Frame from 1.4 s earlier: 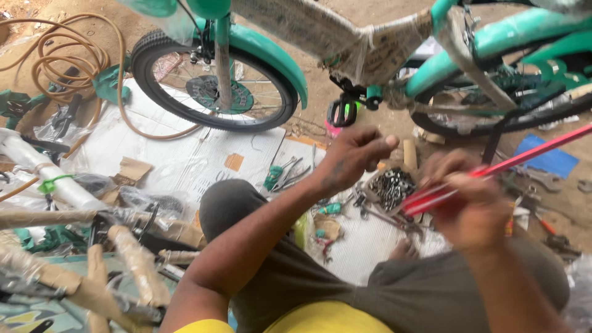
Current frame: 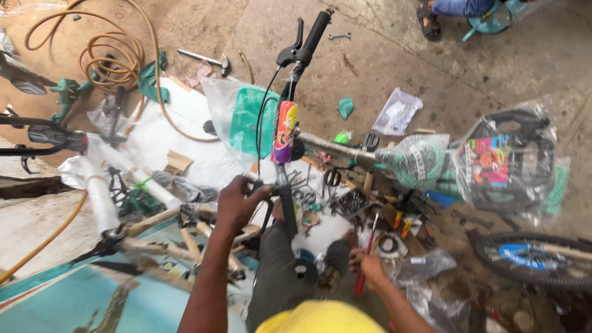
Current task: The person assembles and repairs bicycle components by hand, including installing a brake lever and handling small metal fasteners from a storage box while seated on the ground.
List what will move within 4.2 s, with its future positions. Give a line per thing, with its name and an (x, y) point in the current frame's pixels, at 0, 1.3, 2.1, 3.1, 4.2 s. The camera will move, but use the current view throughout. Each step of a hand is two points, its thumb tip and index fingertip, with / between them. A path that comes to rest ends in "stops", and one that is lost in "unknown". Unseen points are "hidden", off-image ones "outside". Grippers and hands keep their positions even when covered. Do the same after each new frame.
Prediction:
red screwdriver: (368, 252) (384, 245) (314, 163) (236, 54) (239, 58)
teal children's bicycle: (370, 159) (335, 133) (262, 100) (221, 41) (225, 55)
black brake lever: (290, 51) (233, 53) (215, 59) (216, 61) (221, 67)
left hand: (263, 191)/(248, 187) (232, 70)/(232, 62) (222, 60)/(222, 72) (206, 44)/(218, 70) (211, 49)/(222, 75)
right hand: (353, 255)/(351, 250) (368, 241)/(367, 234) (296, 163)/(296, 156) (221, 60)/(222, 59) (226, 65)/(231, 66)

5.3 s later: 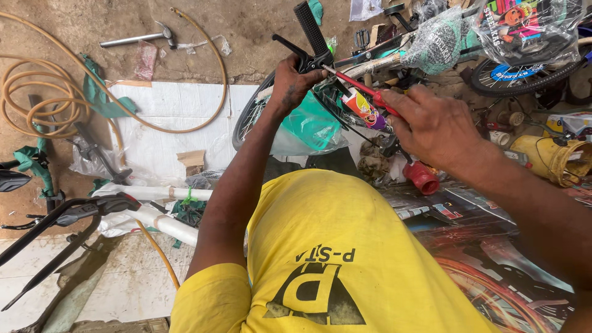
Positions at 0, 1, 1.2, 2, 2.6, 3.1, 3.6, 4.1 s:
red screwdriver: (370, 93) (348, 81) (343, 80) (366, 75) (348, 51) (347, 35) (350, 40) (355, 40)
teal children's bicycle: (379, 67) (368, 60) (363, 60) (354, 62) (377, 51) (395, 34) (328, 60) (308, 71)
black brake lever: (303, 59) (301, 61) (298, 57) (299, 70) (301, 76) (318, 70) (322, 54) (329, 49)
left hand: (324, 72)/(317, 65) (321, 74)/(311, 66) (320, 71)/(310, 62) (282, 40)/(311, 49) (282, 35)/(326, 50) (281, 42)/(309, 50) (297, 32)/(320, 50) (289, 65)/(293, 64)
right hand: (391, 120)/(385, 92) (385, 105)/(369, 74) (376, 108)/(368, 80) (385, 87)/(390, 63) (332, 80)/(338, 67) (335, 67)/(333, 53) (324, 74)/(331, 55) (333, 65)/(338, 48)

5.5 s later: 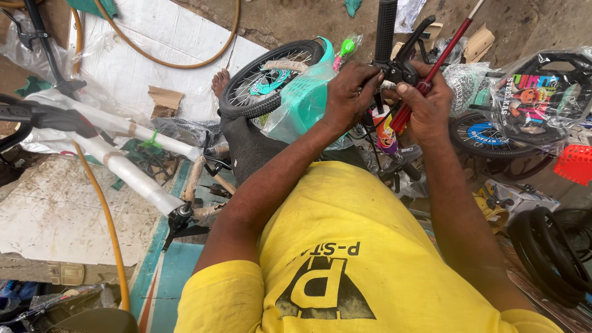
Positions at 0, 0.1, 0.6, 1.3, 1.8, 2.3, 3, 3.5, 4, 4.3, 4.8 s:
red screwdriver: (437, 67) (435, 65) (435, 65) (432, 66) (437, 63) (429, 58) (469, 158) (495, 132) (449, 85) (454, 100) (481, 108)
teal children's bicycle: (402, 93) (400, 91) (401, 90) (399, 90) (400, 88) (400, 89) (392, 85) (394, 84) (403, 92) (401, 94) (403, 85)
black brake lever: (403, 65) (402, 61) (403, 59) (400, 59) (404, 60) (398, 55) (394, 53) (391, 52) (391, 46) (394, 46) (395, 41)
left hand: (378, 75)/(376, 68) (378, 76)/(377, 67) (378, 75)/(378, 65) (376, 70)/(370, 47) (381, 73)/(381, 47) (384, 70)/(385, 60) (365, 41)/(379, 59) (364, 38)/(377, 56) (366, 40)/(379, 62) (365, 39)/(376, 65) (363, 38)/(377, 58)
right hand: (401, 84)/(411, 65) (399, 83)/(409, 64) (400, 80)/(409, 60) (399, 80)/(408, 58) (399, 77)/(408, 57) (400, 68)/(405, 55) (426, 132)/(452, 124) (445, 116)/(466, 109) (411, 81)/(428, 72) (433, 90)/(451, 82) (439, 104)/(456, 96)

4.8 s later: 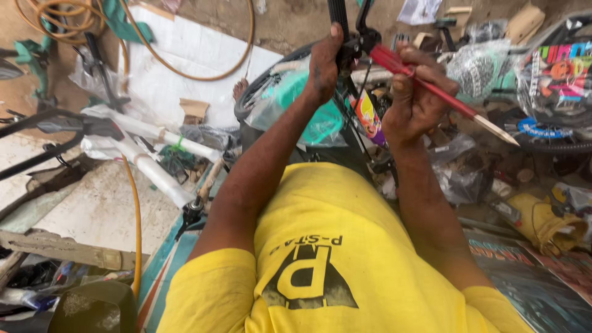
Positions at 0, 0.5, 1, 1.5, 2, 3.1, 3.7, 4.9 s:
red screwdriver: (437, 91) (428, 66) (417, 40) (371, 50) (388, 64) (391, 115) (383, 92) (383, 85)
teal children's bicycle: (379, 78) (377, 86) (383, 85) (411, 76) (418, 74) (392, 75) (387, 68) (379, 63)
black brake lever: (366, 35) (361, 42) (364, 47) (355, 55) (351, 69) (324, 55) (328, 51) (327, 49)
left hand: (331, 35)/(354, 54) (331, 33)/(354, 47) (337, 33)/(354, 54) (334, 27)/(354, 46) (338, 26)/(359, 53) (341, 76)/(333, 69) (348, 71)/(338, 62) (348, 69)/(339, 59)
right hand: (393, 90)/(410, 81) (389, 56)/(405, 45) (407, 40)/(408, 35) (359, 75)/(372, 66) (365, 83)/(365, 74) (401, 152)/(407, 125) (406, 128)/(393, 106) (398, 96)/(415, 83)

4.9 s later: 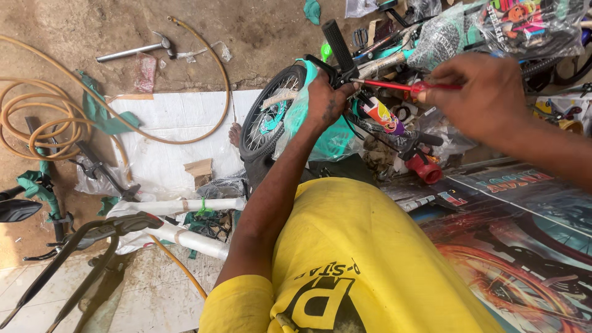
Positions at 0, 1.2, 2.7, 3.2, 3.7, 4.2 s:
red screwdriver: (407, 88) (410, 75) (425, 101) (433, 106) (418, 116) (415, 107)
teal children's bicycle: (384, 65) (381, 61) (399, 72) (396, 70) (384, 71) (380, 71)
black brake lever: (330, 72) (338, 63) (328, 74) (336, 74) stops
right hand: (427, 92)/(437, 75) (415, 78)/(418, 74) (439, 120)/(446, 104) (444, 127)/(453, 112) (430, 137)/(438, 123) (429, 126)/(434, 114)

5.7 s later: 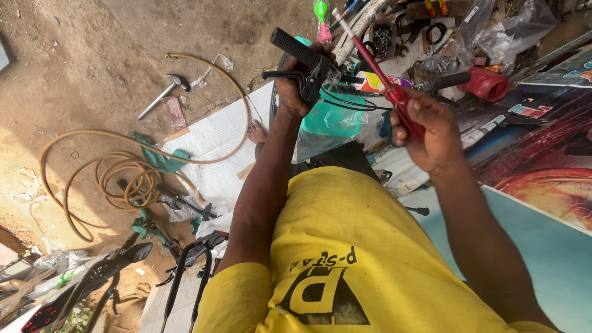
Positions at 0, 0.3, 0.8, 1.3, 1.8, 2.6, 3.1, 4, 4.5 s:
red screwdriver: (381, 79) (396, 73) (301, 112) (336, 32) (329, 21) (320, 82) (310, 110) (371, 73) (378, 75)
teal children's bicycle: (350, 46) (343, 49) (344, 55) (332, 70) (338, 64) (357, 47) (357, 47) (419, 64) (424, 65)
black brake lever: (305, 85) (297, 89) (301, 86) (316, 54) (311, 46) (338, 12) stops
left hand: (292, 57)/(316, 50) (270, 53)/(304, 49) (255, 61)/(303, 51) (272, 47)/(310, 50) (277, 53)/(299, 58) (292, 90)/(314, 85) (316, 89)/(334, 80) (397, 64)/(397, 44) (404, 67)/(403, 47)
right hand: (415, 102)/(398, 96) (371, 113)/(372, 97) (317, 111)/(316, 78) (323, 63)/(318, 47) (316, 60)/(318, 35) (323, 111)/(325, 98) (326, 109)/(326, 103) (419, 72)/(424, 66) (424, 66)/(430, 67)

